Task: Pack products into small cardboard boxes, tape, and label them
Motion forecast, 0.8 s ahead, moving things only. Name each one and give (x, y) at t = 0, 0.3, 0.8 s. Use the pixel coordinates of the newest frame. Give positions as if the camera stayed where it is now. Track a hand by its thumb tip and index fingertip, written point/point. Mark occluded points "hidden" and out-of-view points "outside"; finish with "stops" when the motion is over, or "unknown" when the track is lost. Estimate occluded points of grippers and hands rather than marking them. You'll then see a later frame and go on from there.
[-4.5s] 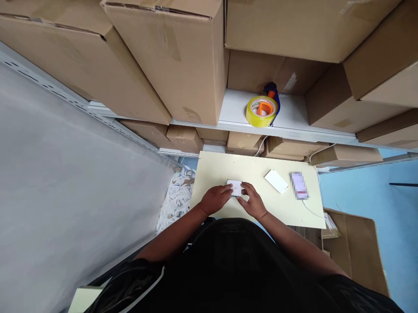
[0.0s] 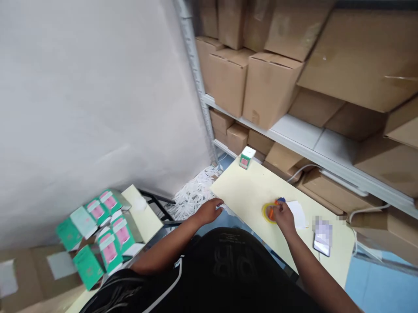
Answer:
left hand: (221, 209)/(225, 205) (197, 225)/(201, 217) (117, 280)/(123, 266)
right hand: (274, 206)/(276, 203) (240, 202)/(242, 198) (170, 232)/(177, 225)

